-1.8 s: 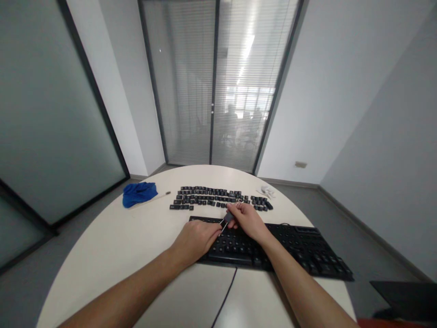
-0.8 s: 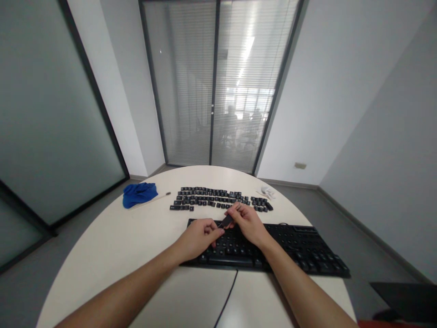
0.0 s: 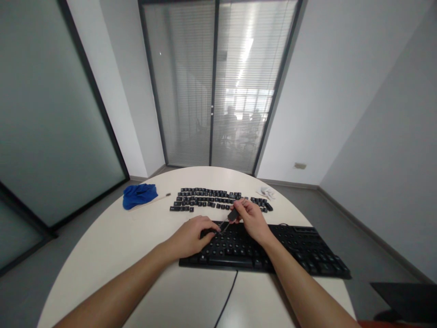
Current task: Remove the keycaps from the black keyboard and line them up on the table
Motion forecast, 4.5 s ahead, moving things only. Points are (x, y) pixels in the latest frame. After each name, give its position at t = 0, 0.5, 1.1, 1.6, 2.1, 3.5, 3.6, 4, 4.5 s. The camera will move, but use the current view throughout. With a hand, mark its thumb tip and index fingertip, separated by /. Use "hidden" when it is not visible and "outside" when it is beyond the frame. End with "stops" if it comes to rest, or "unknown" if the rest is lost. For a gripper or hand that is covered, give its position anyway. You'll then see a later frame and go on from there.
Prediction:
black wire keycap puller: (229, 220) (230, 220) (227, 223) (226, 229) (225, 231) (226, 232) (226, 232) (230, 234) (229, 242)
black keycap: (216, 233) (217, 234) (200, 212) (196, 210) stops
left hand: (214, 234)/(221, 233) (214, 234)/(224, 234) (199, 214)/(202, 211) (198, 212)/(200, 212) (196, 211)/(199, 210) (191, 211)/(195, 203) (191, 211)/(196, 203) (202, 216)/(208, 207) (224, 273)/(235, 233)
right hand: (234, 201)/(231, 209) (233, 201)/(231, 210) (230, 203)/(229, 213) (225, 210)/(225, 220) (224, 211)/(226, 222) (224, 211)/(226, 222) (225, 211)/(227, 222) (224, 215)/(228, 226) (218, 231)/(225, 238)

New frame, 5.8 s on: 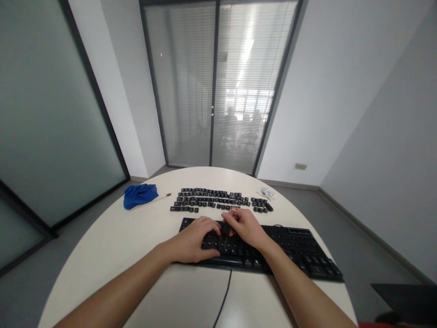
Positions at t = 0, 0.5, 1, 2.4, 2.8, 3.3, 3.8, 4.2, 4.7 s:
black wire keycap puller: (225, 233) (224, 234) (225, 225) (228, 221) (226, 221) (226, 222) (237, 224) (232, 230) (230, 228)
black keycap: hidden (222, 251) (218, 238) (220, 230) (218, 228) (219, 225) (216, 227) stops
left hand: (218, 255)/(221, 239) (220, 253)/(221, 248) (217, 239)/(219, 239) (221, 234)/(225, 231) (222, 227)/(219, 236) (219, 223)/(220, 224) (216, 232)/(220, 227) stops
right hand: (222, 214)/(225, 225) (220, 214)/(226, 225) (225, 205)/(226, 218) (231, 203)/(228, 212) (229, 206)/(228, 214) (228, 206)/(228, 215) (233, 200)/(233, 213) (224, 235)/(231, 230) (218, 228)/(232, 227)

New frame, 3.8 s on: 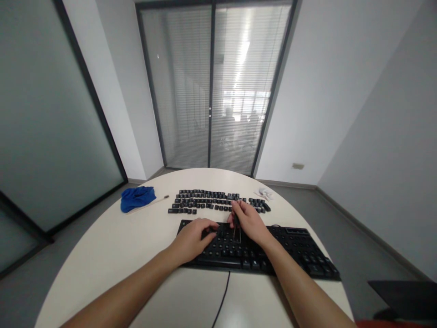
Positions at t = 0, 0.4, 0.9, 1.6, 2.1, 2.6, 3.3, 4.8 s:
black wire keycap puller: (236, 225) (231, 231) (229, 228) (233, 224) (234, 224) (233, 224) (227, 237) (222, 239)
black keycap: (215, 228) (215, 228) (214, 228) (200, 213) stops
left hand: (215, 234)/(219, 228) (215, 236)/(219, 228) (215, 233)/(221, 230) (200, 215)/(202, 212) (200, 213)/(201, 211) (200, 213)/(201, 209) (216, 250)/(225, 231) (217, 264)/(222, 246)
right hand: (232, 201)/(232, 214) (223, 236)/(230, 231) (217, 230)/(231, 227) (221, 215)/(227, 221) (220, 218)/(227, 224) (220, 217)/(227, 227) (222, 213)/(223, 233) (215, 221)/(216, 237)

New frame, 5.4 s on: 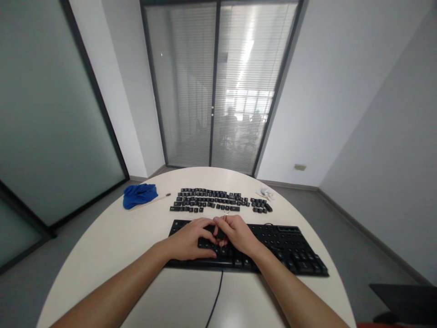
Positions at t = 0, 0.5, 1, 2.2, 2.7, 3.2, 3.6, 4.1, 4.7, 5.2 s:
black wire keycap puller: (221, 237) (221, 236) (221, 235) (223, 225) (225, 223) (221, 225) (225, 224) (229, 226) (225, 237) (225, 239)
black keycap: hidden hidden (218, 251) (215, 232) (219, 232) (217, 229) (208, 224) (208, 226) (208, 226) (206, 210)
left hand: (215, 259)/(219, 247) (214, 259)/(219, 241) (215, 256)/(214, 247) (219, 231)/(218, 239) (218, 234)/(222, 233) (220, 233)/(223, 230) (212, 226)/(215, 225) (206, 231)/(210, 226) (205, 227)/(210, 225) (205, 212)/(208, 209)
right hand: (214, 219)/(215, 234) (215, 215)/(215, 232) (216, 214)/(217, 229) (223, 207)/(219, 220) (227, 203)/(223, 217) (220, 208)/(217, 221) (226, 204)/(224, 218) (227, 205)/(226, 220) (216, 222)/(221, 236) (214, 226)/(221, 238)

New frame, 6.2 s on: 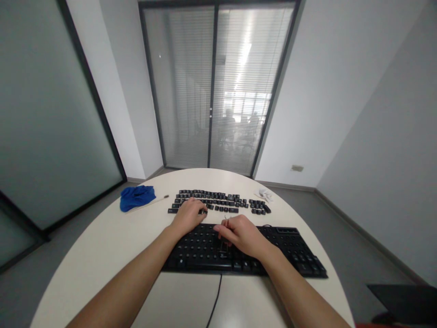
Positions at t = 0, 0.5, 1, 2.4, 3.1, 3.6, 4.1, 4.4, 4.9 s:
black wire keycap puller: (224, 241) (222, 245) (223, 249) (229, 233) (230, 232) (234, 231) (235, 231) (235, 232) (233, 240)
black keycap: hidden hidden hidden (224, 250) (224, 247) (213, 219) (210, 212) stops
left hand: (205, 214)/(208, 212) (205, 210)/(207, 209) (218, 236)/(221, 240) (220, 251)/(224, 228) (224, 251)/(227, 246) (213, 222)/(215, 219) (211, 215)/(213, 212) (209, 215)/(212, 211) (210, 214)/(212, 208)
right hand: (213, 228)/(221, 241) (211, 233)/(218, 245) (206, 239)/(221, 246) (227, 212)/(226, 227) (228, 212)/(227, 228) (231, 209)/(230, 227) (233, 210)/(233, 227) (233, 210)/(233, 227) (228, 217)/(229, 234)

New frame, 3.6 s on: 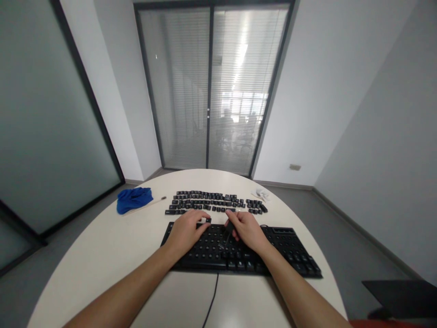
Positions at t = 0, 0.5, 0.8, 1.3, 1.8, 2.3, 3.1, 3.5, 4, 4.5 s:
black wire keycap puller: (229, 231) (230, 232) (230, 232) (228, 240) (225, 244) (225, 245) (227, 240) (227, 239) (228, 238) (232, 232)
black keycap: hidden hidden hidden hidden hidden hidden (225, 255) (225, 255) (225, 255) (228, 246)
left hand: (208, 223)/(211, 220) (207, 216)/(209, 213) (205, 216)/(208, 212) (206, 215)/(208, 209) (215, 227)/(217, 227) (219, 233)/(220, 235) (213, 234)/(220, 240) (212, 234)/(222, 241) (213, 232)/(218, 234) (224, 250)/(230, 245)
right hand: (226, 210)/(225, 228) (228, 211)/(228, 227) (228, 211)/(228, 227) (223, 218)/(224, 235) (217, 230)/(223, 241) (217, 228)/(222, 241) (221, 219)/(222, 237) (222, 216)/(223, 235) (224, 215)/(224, 233) (230, 209)/(229, 228)

